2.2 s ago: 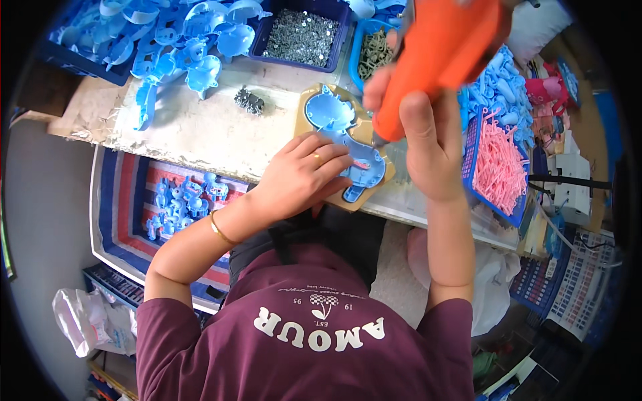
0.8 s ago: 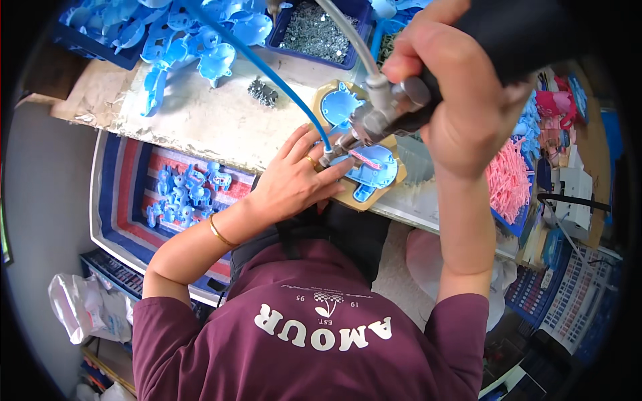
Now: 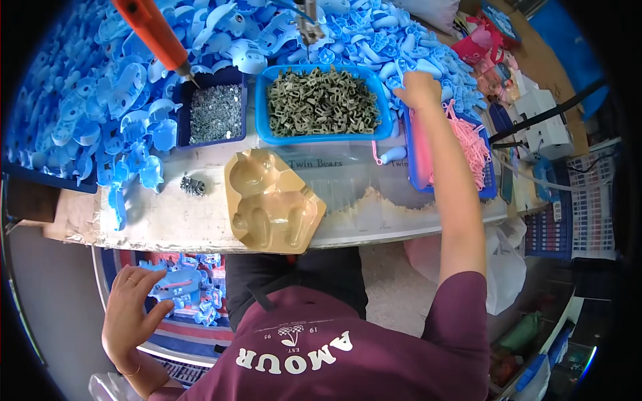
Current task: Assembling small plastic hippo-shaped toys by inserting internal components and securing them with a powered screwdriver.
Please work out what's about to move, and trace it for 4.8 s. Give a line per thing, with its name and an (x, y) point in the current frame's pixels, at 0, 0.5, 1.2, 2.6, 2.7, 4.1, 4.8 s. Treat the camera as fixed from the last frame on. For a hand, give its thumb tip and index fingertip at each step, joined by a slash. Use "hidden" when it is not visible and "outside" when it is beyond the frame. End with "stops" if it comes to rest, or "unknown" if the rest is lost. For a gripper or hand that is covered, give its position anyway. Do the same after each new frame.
blue hippo body shell: (118, 198) (118, 198) (118, 198) (118, 198) (118, 198) (222, 219) (273, 202)
small blue toy leg: hidden (325, 150) (281, 230) (299, 214) (300, 214) hidden (296, 238)
small blue toy leg: hidden hidden hidden (318, 166) (307, 184) hidden hidden
left hand: (172, 303)/(168, 281) (295, 215)/(300, 166) (282, 243)/(282, 227) (301, 248)/(304, 225) (303, 247)/(305, 225) (275, 275)/(241, 225) (288, 231)/(274, 189)
right hand: (402, 88)/(406, 83) (336, 156)/(337, 143) (394, 47)/(392, 30) (338, 157)/(332, 140) (327, 175)/(319, 158) (260, 238)/(249, 208) (315, 229)/(309, 190)

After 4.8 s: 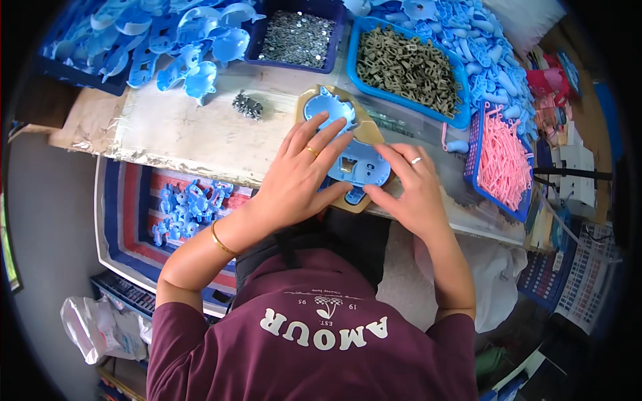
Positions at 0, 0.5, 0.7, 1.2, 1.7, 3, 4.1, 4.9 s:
olive plastic clip: hidden hidden hidden (430, 70) (395, 121) (357, 149) (358, 166) (326, 150)
pink plastic lever: hidden hidden hidden hidden hidden (480, 138) (364, 171) (333, 159)
left hand: (345, 185)/(348, 136) (347, 184)/(354, 139) (346, 184)/(353, 141) (345, 183)/(352, 141) (376, 155)/(387, 113) (348, 141)/(354, 139) (358, 154)/(362, 162) (296, 120)/(302, 115)
right hand: (371, 191)/(380, 149) (365, 190)/(373, 149) (370, 184)/(377, 148) (432, 74)/(430, 64) (396, 125)/(393, 117) (491, 150)/(487, 145) (372, 173)/(380, 165) (338, 166)/(342, 159)

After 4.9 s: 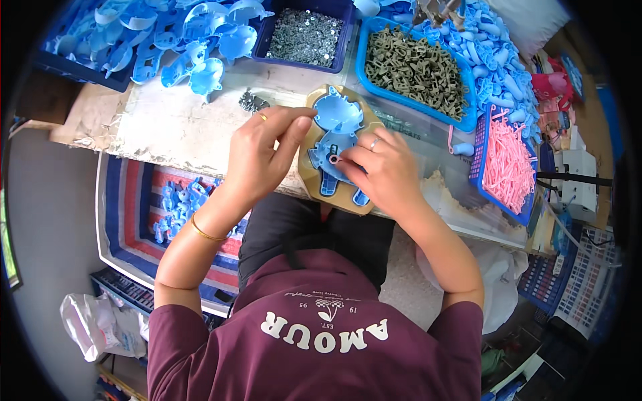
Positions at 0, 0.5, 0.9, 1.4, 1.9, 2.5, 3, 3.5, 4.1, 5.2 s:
orange electric screwdriver: outside outside outside outside outside outside (423, 5) (439, 46) (465, 95) outside
black pneumatic screwdriver with blue hose: (439, 12) (439, 12) (439, 12) (439, 12) (439, 12) (439, 12) (439, 12) (439, 12) (439, 12) outside
pink plastic lever: (339, 160) (346, 160) (351, 160) (351, 160) (357, 161) stops
left hand: (303, 120)/(309, 115) (322, 175)/(330, 157) (328, 185)/(333, 160) (329, 184)/(334, 158) (294, 85)/(293, 81) (306, 55)/(303, 50) (347, 122)/(340, 111) (360, 158)/(351, 140) (355, 183)/(354, 168) (334, 189)/(348, 160)
right hand: (344, 167)/(349, 160) (343, 162)/(346, 158) (363, 173)/(368, 164) (372, 168)/(376, 165) outside outside (351, 37)/(354, 3) (371, 86)/(370, 48) (393, 119)/(397, 99) unknown

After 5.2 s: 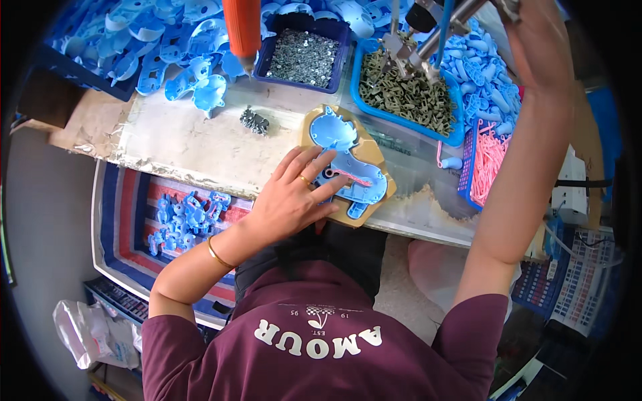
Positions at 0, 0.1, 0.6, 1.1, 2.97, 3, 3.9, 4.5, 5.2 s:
black pneumatic screwdriver with blue hose: (441, 22) (452, 20) (464, 83) (432, 91) outside stops
small blue toy leg: hidden hidden hidden hidden (408, 152) (404, 153) (362, 186) (357, 207) (357, 207)
small blue toy leg: hidden hidden hidden hidden hidden hidden (399, 127) (325, 190) (325, 195)
blue hippo body shell: hidden hidden hidden hidden hidden hidden (203, 83) (194, 88) (360, 130)
left hand: (329, 202)/(343, 176) (332, 200)/(341, 172) (351, 176)/(344, 163) (327, 194)/(323, 170) (380, 191)/(410, 173) (379, 193)/(409, 175) (348, 224)/(362, 207) (215, 112)/(208, 97) (277, 166)/(269, 114)

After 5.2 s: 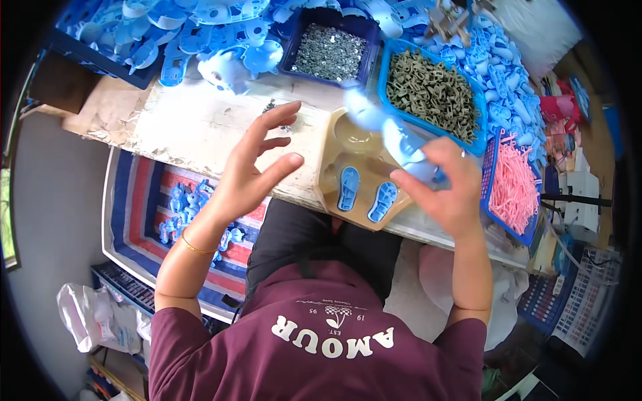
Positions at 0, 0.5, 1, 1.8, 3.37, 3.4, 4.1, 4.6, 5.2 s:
blue hippo body shell: (393, 132) (370, 161) (371, 165) (370, 163) (363, 163) stops
blue hippo body shell: (225, 72) (213, 110) stops
olive plastic clip: hidden hidden hidden hidden hidden hidden (446, 132) (440, 139) (437, 151)
pink plastic lever: hidden hidden hidden hidden hidden hidden hidden (517, 152) (458, 141)
left hand: (303, 163)/(297, 108) (261, 131)/(231, 92) (344, 188)/(347, 138) (371, 212)/(387, 165) (395, 170)/(403, 135) (401, 160)/(406, 125) (427, 130)/(425, 123) (423, 123)/(419, 130) (418, 134)/(416, 145)
right hand: (393, 178)/(409, 154) (389, 205)/(401, 162) (390, 210)/(404, 169) (383, 208)/(397, 169) (461, 113)/(454, 113) (457, 112)/(450, 112) (502, 161)/(506, 157) (513, 152)/(515, 147) (441, 137)/(449, 125)

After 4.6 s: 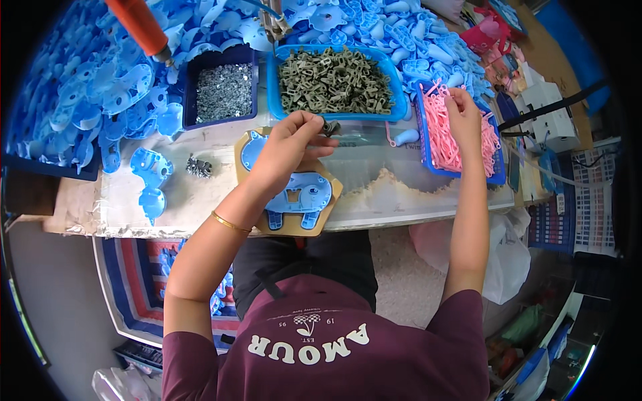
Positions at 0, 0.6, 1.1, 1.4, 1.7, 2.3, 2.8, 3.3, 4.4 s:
orange electric screwdriver: (140, 26) (140, 26) (140, 26) (140, 26) (140, 26) (140, 26) (140, 26) hidden (211, 50)
olive plastic clip: (330, 128) (318, 144) (282, 163) (282, 174) (286, 178) (263, 190) hidden hidden (229, 200)
pink plastic lever: (447, 96) (363, 118) (311, 165) (294, 177) (295, 180) (277, 195) (284, 192) (290, 190) (286, 194)
left hand: (320, 118)/(323, 125) (311, 133)/(318, 142) (287, 156)/(289, 162) (286, 162)/(288, 170) (281, 168)/(286, 177) (239, 172)/(244, 168) (272, 212)/(271, 196) (275, 216)/(278, 194) (241, 98)/(228, 92)
right hand: (443, 97)/(445, 92) (347, 122)/(350, 106) (320, 168)/(322, 161) (305, 180)/(309, 163) (305, 185)/(305, 168) (284, 198)/(286, 190) (287, 194)/(288, 187) (313, 191)/(319, 188) (170, 100)/(179, 48)

